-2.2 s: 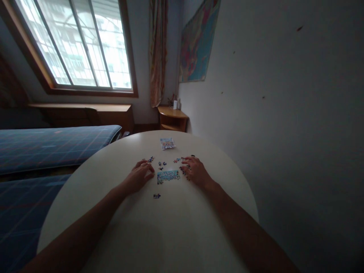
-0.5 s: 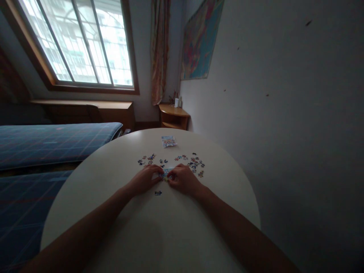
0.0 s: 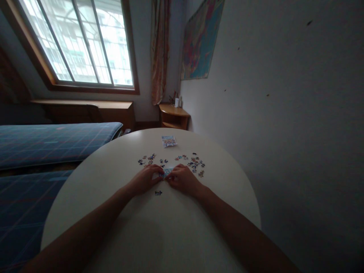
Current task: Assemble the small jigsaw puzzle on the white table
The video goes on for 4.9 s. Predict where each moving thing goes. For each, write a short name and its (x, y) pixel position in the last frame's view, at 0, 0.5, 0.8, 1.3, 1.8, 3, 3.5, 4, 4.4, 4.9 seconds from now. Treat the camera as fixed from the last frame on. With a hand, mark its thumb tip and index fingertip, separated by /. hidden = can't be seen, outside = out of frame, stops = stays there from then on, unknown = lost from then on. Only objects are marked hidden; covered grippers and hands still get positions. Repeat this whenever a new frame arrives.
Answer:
dark jigsaw piece: (158, 193) (158, 193) (158, 193) (163, 199) stops
left hand: (162, 178)/(164, 174) (162, 176)/(165, 175) (160, 181)/(159, 179) (164, 202)/(163, 199) (149, 169)/(148, 168) (139, 163)/(138, 161) (140, 163)/(141, 161) (140, 163)/(140, 157) (140, 163)/(141, 157) (142, 163)/(144, 156)
right hand: (170, 181)/(165, 179) (174, 180)/(163, 179) (178, 174)/(169, 169) (185, 168)/(180, 166) stops

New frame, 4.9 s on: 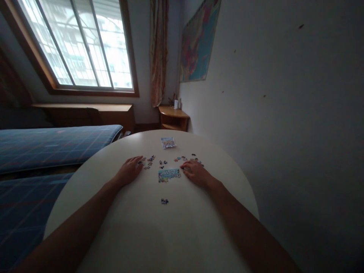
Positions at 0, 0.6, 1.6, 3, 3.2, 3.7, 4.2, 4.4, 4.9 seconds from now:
left hand: (142, 164)/(143, 157) (148, 167)/(151, 164) stops
right hand: (184, 171)/(180, 168) (184, 171)/(180, 168) (196, 165)/(194, 163) (198, 162)/(197, 162) (204, 159)/(202, 158) stops

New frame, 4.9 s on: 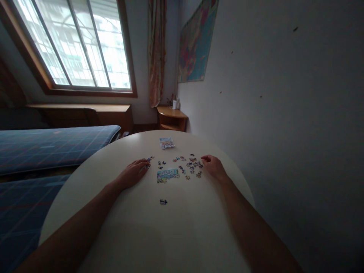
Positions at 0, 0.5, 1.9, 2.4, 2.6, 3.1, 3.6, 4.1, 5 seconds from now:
left hand: (147, 169)/(150, 165) (146, 168)/(149, 162) (139, 165)/(143, 159) (140, 165)/(142, 160) (141, 166)/(140, 161) (141, 163)/(135, 161) (140, 164)/(134, 162) (151, 167)/(151, 160) (161, 185)/(167, 178)
right hand: (203, 160)/(201, 159) (202, 160)/(201, 159) (202, 160)/(201, 159) (203, 161)/(201, 160) (206, 163)/(202, 161) (207, 163)/(204, 163) (206, 162)/(202, 161) (193, 164)/(191, 162) (186, 169)/(183, 166)

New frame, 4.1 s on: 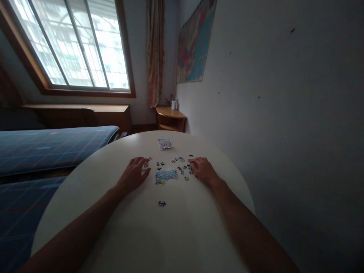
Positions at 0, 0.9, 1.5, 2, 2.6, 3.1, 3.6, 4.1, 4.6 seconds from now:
small multicolored jigsaw piece: hidden hidden hidden hidden (181, 169) (167, 179) (166, 180) (167, 180) hidden
left hand: (149, 168)/(149, 161) (160, 186)/(165, 179) (160, 186)/(165, 179) (160, 186)/(165, 179) (160, 186)/(166, 179) (160, 185)/(166, 179) (159, 184)/(168, 178) (160, 184)/(167, 178) (163, 191)/(170, 182)
right hand: (191, 165)/(189, 163) (185, 170)/(182, 167) (184, 171)/(182, 169) (184, 169)/(184, 168) (182, 168)/(181, 165) (167, 179)/(165, 178) (166, 179)/(164, 178) (177, 168)/(176, 168) (189, 163)/(187, 163)

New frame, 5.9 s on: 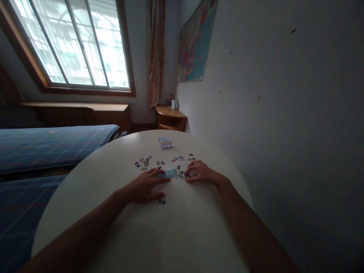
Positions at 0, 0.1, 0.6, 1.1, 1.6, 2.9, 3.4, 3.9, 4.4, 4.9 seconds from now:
small multicolored jigsaw piece: (187, 176) (186, 176) (178, 172) (174, 174) (173, 176) (172, 179) stops
left hand: (163, 195)/(171, 180) (163, 195)/(171, 180) (163, 195)/(171, 180) (163, 196)/(171, 181) (163, 196)/(171, 180) (163, 196)/(172, 180) (163, 196)/(172, 180) (163, 195)/(172, 180) (162, 193)/(170, 180) (159, 183)/(164, 178)
right hand: (187, 182)/(185, 177) (188, 182)/(185, 177) (179, 173)/(177, 171) (178, 175)/(173, 174) (177, 176)/(172, 176) (173, 181)/(172, 178) (175, 181)/(171, 178) (184, 172)/(177, 173) (187, 173)/(185, 171) (181, 176)/(179, 167)

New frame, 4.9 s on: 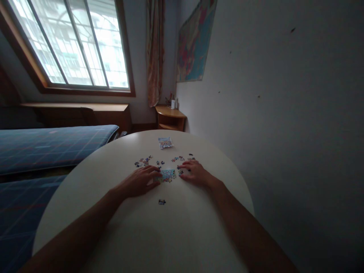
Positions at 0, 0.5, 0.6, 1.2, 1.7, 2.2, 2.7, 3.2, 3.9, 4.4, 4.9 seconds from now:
left hand: (159, 183)/(163, 178) (153, 181)/(158, 175) (153, 181)/(158, 176) (154, 182)/(158, 176) (154, 182)/(158, 176) (155, 180)/(159, 175) (156, 175)/(160, 170) stops
right hand: (181, 176)/(178, 167) (184, 173)/(181, 168) (184, 172)/(181, 168) (183, 171)/(181, 170) (182, 175)/(180, 171) (186, 170)/(183, 168) (186, 170)/(183, 169) (187, 169)/(183, 169) (191, 170)/(188, 167) stops

